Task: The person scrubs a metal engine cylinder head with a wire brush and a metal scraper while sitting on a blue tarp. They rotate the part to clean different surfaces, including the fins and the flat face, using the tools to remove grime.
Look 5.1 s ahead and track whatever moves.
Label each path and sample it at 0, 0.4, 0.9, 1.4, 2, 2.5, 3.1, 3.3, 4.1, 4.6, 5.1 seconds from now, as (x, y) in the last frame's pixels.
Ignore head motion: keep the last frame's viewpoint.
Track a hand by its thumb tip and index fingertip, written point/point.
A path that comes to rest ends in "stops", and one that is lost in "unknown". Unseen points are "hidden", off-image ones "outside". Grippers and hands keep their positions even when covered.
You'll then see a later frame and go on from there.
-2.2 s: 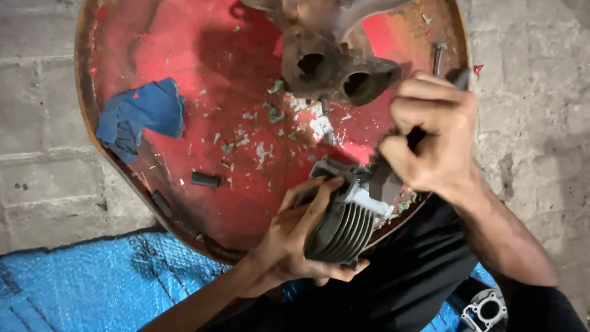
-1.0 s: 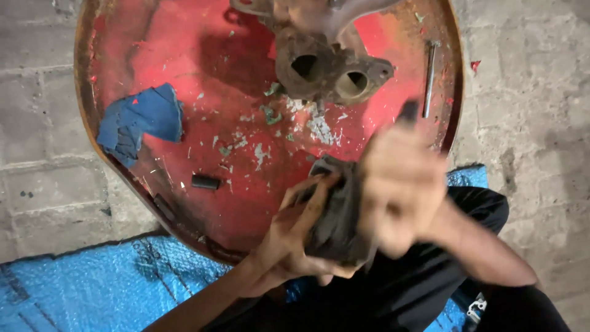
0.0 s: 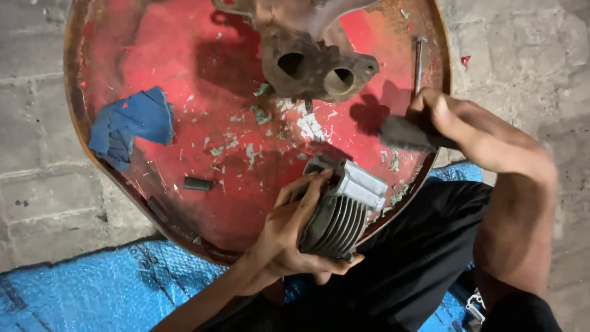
finned metal cylinder head: (340, 208) (340, 209) (345, 212) (350, 215) (350, 214) (351, 221) (352, 214) (354, 214) (358, 215) (360, 220) (365, 218)
large wire brush: (424, 136) (426, 147) (427, 141) (391, 137) stops
thin metal scraper tool: (419, 68) (419, 68) (419, 68) (419, 68) (460, 163) (414, 226) (433, 221) (433, 224) (437, 251) (436, 242) (439, 242)
left hand: (353, 259)/(323, 175) (356, 258)/(323, 176) (333, 259)/(340, 190) (352, 256)/(354, 180) (350, 251)/(369, 171) (359, 251)/(362, 187) (362, 249)/(353, 179) (361, 248)/(354, 178) (357, 251)/(353, 184) (367, 246)/(362, 177) (366, 243)/(361, 175)
right hand: (438, 108)/(419, 133) (427, 143)/(413, 134) (438, 128)/(428, 131) (402, 97)/(410, 91) (461, 161)/(472, 160) (411, 232)/(412, 218) (411, 215)/(419, 204) (404, 213)/(421, 216) (405, 224)/(423, 230) (408, 228)/(419, 232) (411, 232)/(422, 236)

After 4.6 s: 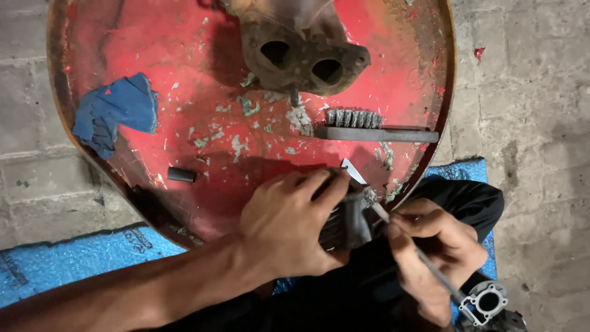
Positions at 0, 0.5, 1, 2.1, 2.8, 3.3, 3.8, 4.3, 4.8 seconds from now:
thin metal scraper tool: (417, 251) (424, 250) (418, 257) (410, 261) (407, 253) (404, 273) (416, 264) (420, 259) (421, 247)
right hand: (391, 232)/(403, 237) (395, 235)/(406, 241) (394, 235)/(406, 240) (388, 239)/(400, 243) (389, 240)/(405, 245) (387, 251)/(394, 254) (393, 244)/(408, 250) (392, 244)/(404, 249) (395, 251)/(408, 248)

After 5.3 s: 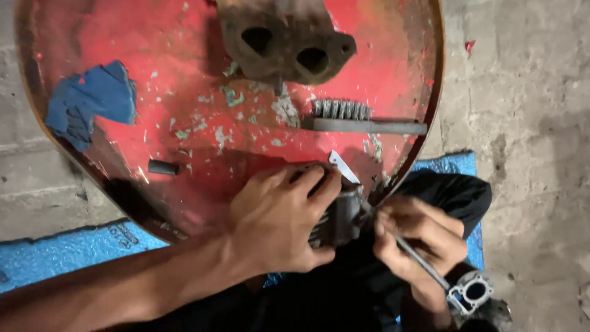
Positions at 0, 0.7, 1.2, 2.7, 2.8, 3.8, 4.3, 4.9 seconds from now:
thin metal scraper tool: (405, 246) (415, 245) (424, 227) (433, 247) (430, 238) (424, 244) (417, 258) (422, 255)
right hand: (375, 235)/(396, 246) (383, 240)/(397, 244) (398, 212)/(406, 202) (394, 215)/(403, 222) (389, 215)/(395, 217) (377, 230)/(381, 222) (377, 227)/(378, 223) (377, 239)/(376, 232)

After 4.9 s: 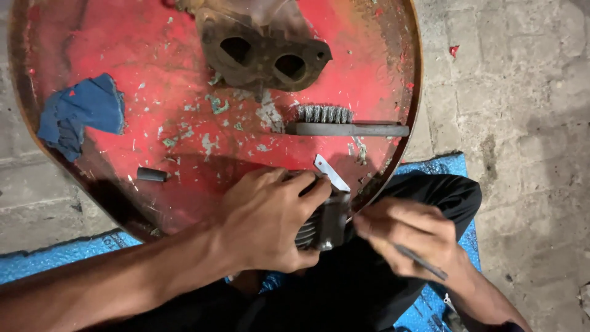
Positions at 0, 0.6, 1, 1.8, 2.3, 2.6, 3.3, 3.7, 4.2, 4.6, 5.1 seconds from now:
finned metal cylinder head: (321, 221) (322, 222) (322, 223) (309, 209) (248, 218) (210, 223) (230, 190) (259, 184) (256, 186) (261, 182) (260, 183)
thin metal scraper tool: (402, 250) (398, 258) (402, 271) (391, 238) (380, 200) (378, 190) (371, 188) (352, 184) (335, 192) (349, 209) (339, 204)
left hand: (313, 250)/(324, 181) (313, 251)/(325, 183) (311, 252)/(328, 184) (313, 237)/(316, 166) (267, 255)/(253, 173) (235, 259)/(202, 176) (260, 218)/(224, 142) (274, 217)/(245, 147) (272, 216)/(246, 147) (281, 216)/(247, 146) (284, 215)/(248, 149)
right hand: (359, 237)/(357, 229) (362, 235)/(359, 230) (364, 248)/(354, 241) (382, 239)/(375, 235) (370, 187)/(366, 182) (361, 179)/(365, 168) (360, 183)/(362, 175) (321, 171)/(332, 158) (299, 185)/(314, 185) (315, 174)/(330, 198) (314, 170)/(331, 196)

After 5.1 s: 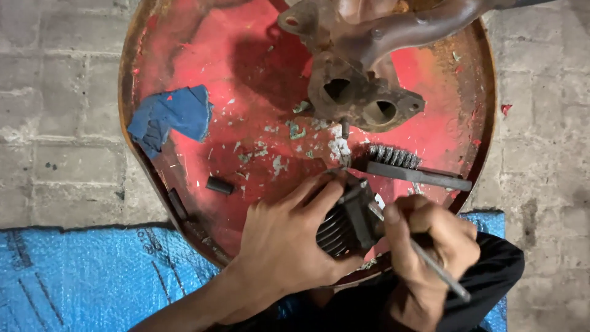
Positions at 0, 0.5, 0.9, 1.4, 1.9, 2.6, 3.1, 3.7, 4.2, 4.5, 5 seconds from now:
finned metal cylinder head: (347, 217) (349, 215) (350, 219) (353, 218) (352, 213) (353, 212) (354, 208) (357, 212) (357, 212) (359, 211) (345, 214)
thin metal scraper tool: (419, 251) (423, 249) (467, 257) (434, 247) (414, 254) (403, 247) (396, 268) (427, 220) (441, 229) (465, 250) (451, 246)
left hand: (363, 251)/(343, 185) (367, 249)/(345, 181) (381, 251)/(343, 190) (366, 249)/(348, 184) (358, 245)/(342, 181) (359, 241)/(342, 179) (356, 242)/(342, 182) (371, 239)/(342, 169) (373, 241)/(344, 174) (376, 239)/(342, 171) (357, 243)/(339, 182)
right hand: (394, 213)/(411, 241) (393, 205)/(413, 239) (427, 232)/(424, 241) (405, 230)/(423, 226) (376, 229)/(390, 235) (376, 226)/(392, 234) (378, 231)/(392, 235) (428, 199)/(405, 200) (422, 198)/(411, 219) (431, 205)/(411, 223) (452, 220)/(437, 229)

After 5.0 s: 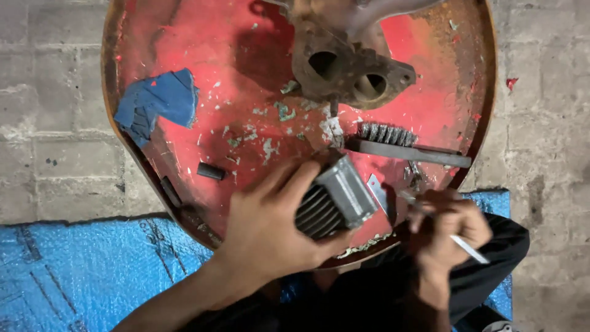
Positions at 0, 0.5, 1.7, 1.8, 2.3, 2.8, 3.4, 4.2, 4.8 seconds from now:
finned metal cylinder head: (332, 199) (279, 236) (321, 215) (324, 209) (293, 219) (301, 208) (300, 207) (298, 225) (299, 203)
thin metal scraper tool: (446, 231) (413, 229) (421, 210) (421, 211) (412, 207) (373, 282) (356, 253) (365, 188) (357, 209)
left hand: (345, 228)/(324, 166) (281, 279)/(283, 196) (314, 261)/(262, 219) (323, 252)/(272, 226) (309, 265)/(269, 189) (314, 265)/(292, 164) (318, 263)/(290, 164) (304, 260)/(287, 184) (338, 213)/(258, 192)
right hand: (447, 204)/(432, 214) (398, 200)/(401, 204) (415, 199)/(425, 188) (414, 201)/(421, 191) (402, 195)/(416, 187) (366, 260)/(377, 255) (356, 241)/(367, 244) (354, 213)/(364, 181) (391, 179)/(420, 152)

